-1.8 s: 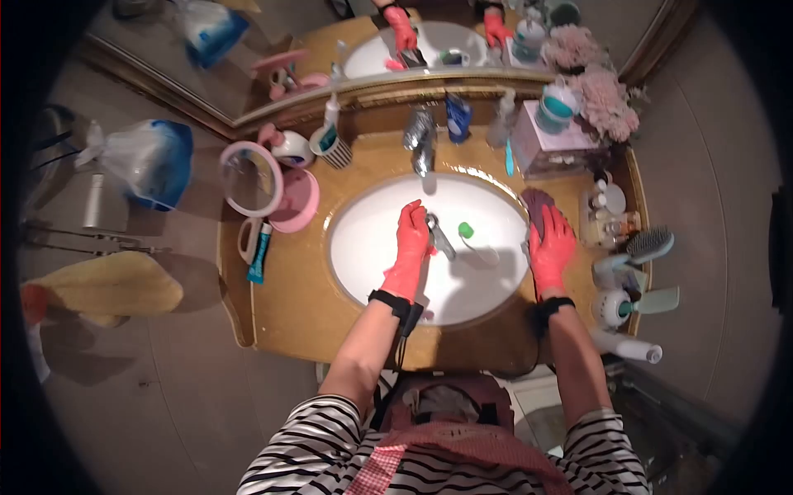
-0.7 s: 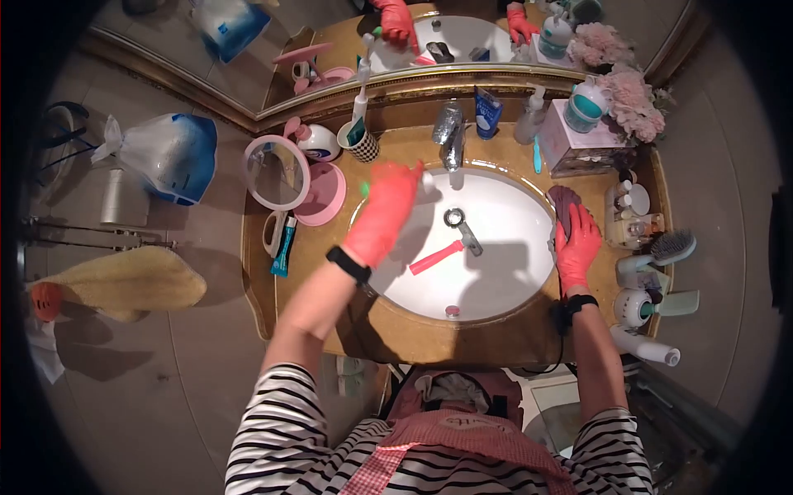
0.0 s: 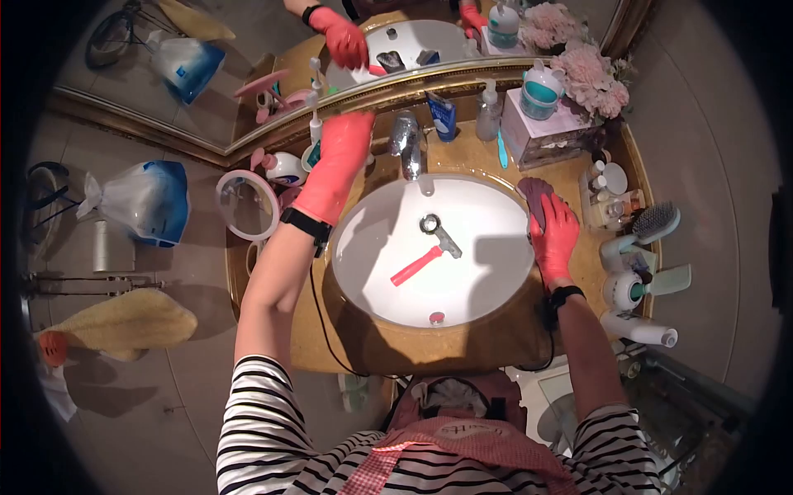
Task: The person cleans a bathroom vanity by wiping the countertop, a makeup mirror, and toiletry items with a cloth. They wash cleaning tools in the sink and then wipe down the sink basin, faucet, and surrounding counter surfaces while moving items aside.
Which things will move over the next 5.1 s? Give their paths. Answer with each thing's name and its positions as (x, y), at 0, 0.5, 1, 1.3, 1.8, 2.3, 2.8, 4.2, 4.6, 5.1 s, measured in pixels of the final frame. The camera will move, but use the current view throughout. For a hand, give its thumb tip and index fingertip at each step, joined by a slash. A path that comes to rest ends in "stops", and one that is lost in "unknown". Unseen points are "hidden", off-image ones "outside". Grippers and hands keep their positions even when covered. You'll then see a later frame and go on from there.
purple cleaning cloth: (535, 197) (535, 198) (535, 197) (537, 195) (536, 195) (535, 196) (502, 162) (434, 137) (459, 227) (551, 239)
white bottle with green cap: (368, 158) (354, 147) stops
blue squeeze tube: (442, 116) (447, 153) (344, 163) stops
turquoise toothbrush: (502, 150) (502, 150) (502, 150) (502, 150) (497, 142) (472, 122) (485, 106) (313, 206) (440, 124) (467, 104)
clear pump bottle: (488, 115) (488, 115) (488, 115) (488, 115) (488, 115) (488, 115) (492, 119) (330, 199) (439, 125) (468, 120)
left hand: (362, 133)/(370, 116) (435, 140)/(436, 131) (332, 151)/(330, 142) (356, 142)/(363, 122) (497, 162)/(488, 152) (486, 127)/(474, 114) (499, 124)/(471, 105) (337, 197)/(305, 179) (456, 135)/(419, 105) (481, 114)/(447, 90)
right hand: (538, 215)/(545, 194) (536, 216)/(545, 195) (536, 215)/(544, 194) (536, 215)/(544, 194) (534, 216)/(545, 193) (535, 217)/(545, 192) (491, 174)/(505, 164) (439, 155)/(432, 139) (467, 220)/(459, 204) (559, 253)/(566, 229)

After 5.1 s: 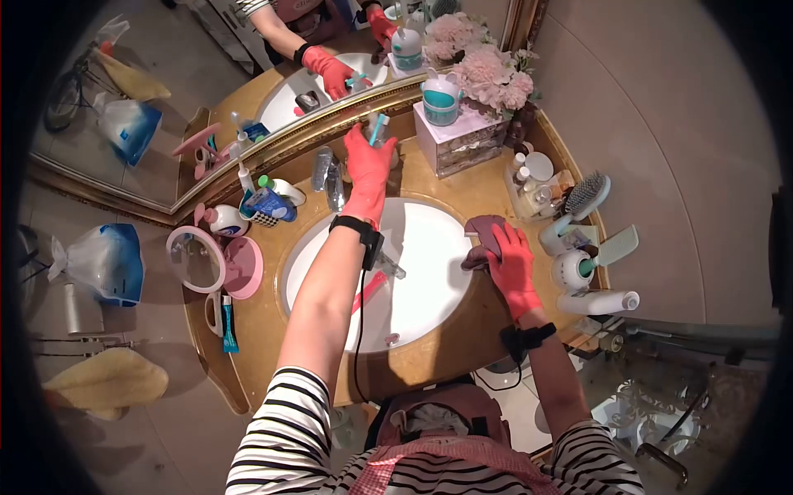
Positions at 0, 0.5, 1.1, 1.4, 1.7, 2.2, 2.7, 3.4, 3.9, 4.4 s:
purple cleaning cloth: (483, 239) (482, 239) (485, 237) (491, 238) (490, 237) (493, 213) (501, 174) hidden hidden hidden
turquoise toothbrush: (377, 129) (402, 171) (437, 164) (466, 160) stops
pink drawer organizer box: (458, 137) (458, 137) (458, 137) (450, 135) (438, 136) (452, 135) (468, 116) stops
pink flower bouquet in vase: (494, 79) (494, 79) (494, 79) (494, 79) (494, 79) (494, 79) (506, 77) (533, 52) (531, 66) (494, 78)
left hand: (393, 135)/(358, 120) (409, 178)/(402, 173) (472, 139)/(462, 124) (512, 136)/(512, 130) (495, 141)/(495, 137) (504, 148)/(515, 140) (511, 93)/(519, 75) (542, 52)/(549, 49) (522, 76)/(550, 58) (517, 132)/(519, 111)
right hand: (495, 250)/(496, 226) (490, 253)/(493, 227) (492, 256)/(497, 228) (492, 259)/(497, 229) (491, 259)/(499, 228) (494, 218)/(507, 199) (500, 177)/(516, 162) (483, 160)/(504, 141) (479, 151)/(496, 137) (478, 193)/(476, 181)

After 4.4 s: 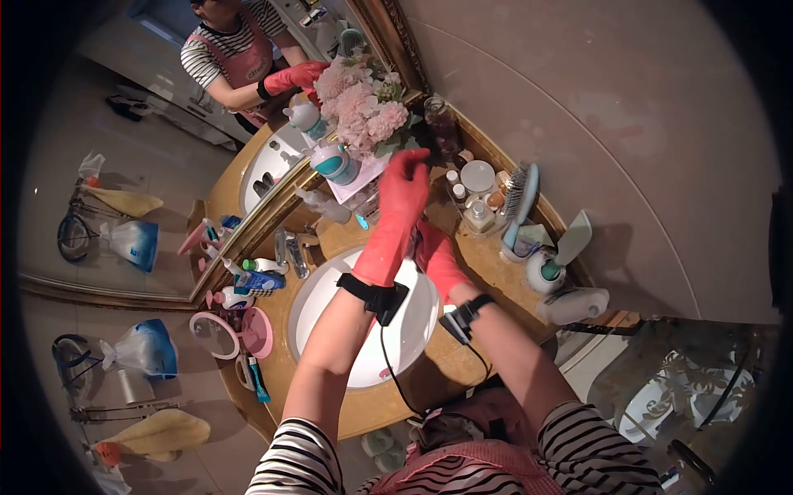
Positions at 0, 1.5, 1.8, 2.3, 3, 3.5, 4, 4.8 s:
purple cleaning cloth: hidden (441, 245) (440, 247) (441, 248) hidden hidden hidden (442, 280)
pink drawer organizer box: (362, 183) (362, 183) (362, 183) (362, 183) (362, 183) (342, 170) (344, 173) (377, 169)
pink flower bouquet in vase: (370, 120) (386, 41) (398, 39) (374, 53) (347, 81) stops
left hand: (416, 160)/(411, 138) (411, 72)/(418, 77) (416, 82)/(415, 79) (406, 87)/(381, 80) (373, 195)/(359, 181) (372, 197)/(334, 183) (361, 194)/(330, 176) (385, 179)/(358, 159)
right hand: (417, 226)/(415, 213) (458, 257)/(457, 231) (457, 257)/(456, 231) (458, 254)/(456, 231) (411, 135)/(414, 132) (409, 137)/(413, 139) (424, 155)/(424, 159) (455, 283)/(448, 258)

